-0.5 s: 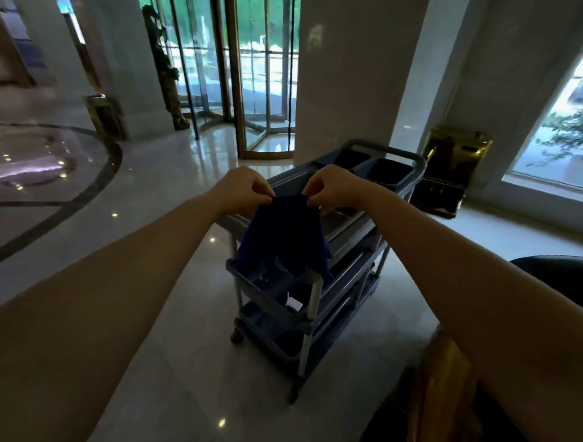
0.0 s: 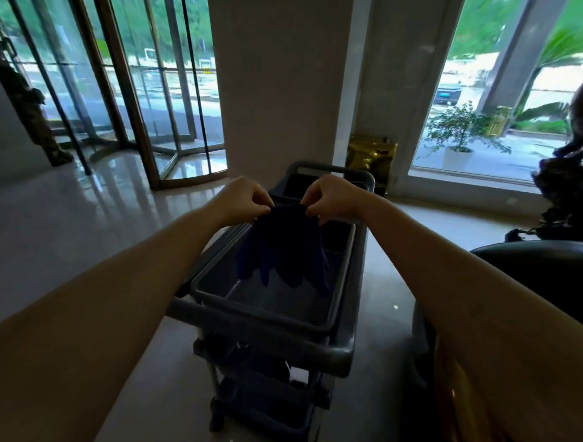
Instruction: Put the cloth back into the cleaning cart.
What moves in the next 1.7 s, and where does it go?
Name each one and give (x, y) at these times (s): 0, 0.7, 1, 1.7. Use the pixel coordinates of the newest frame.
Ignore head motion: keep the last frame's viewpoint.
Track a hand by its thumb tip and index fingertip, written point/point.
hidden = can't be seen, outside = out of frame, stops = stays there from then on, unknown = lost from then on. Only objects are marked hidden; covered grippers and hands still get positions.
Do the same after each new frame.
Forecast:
dark blue cloth: (284, 246) (282, 198) (281, 218) (282, 279)
left hand: (268, 208)/(273, 208) (273, 173)/(277, 174) (275, 197)/(280, 198) (281, 260)/(284, 261)
right hand: (309, 212)/(302, 211) (298, 179)/(293, 176) (301, 204)/(297, 202) (302, 270)/(300, 268)

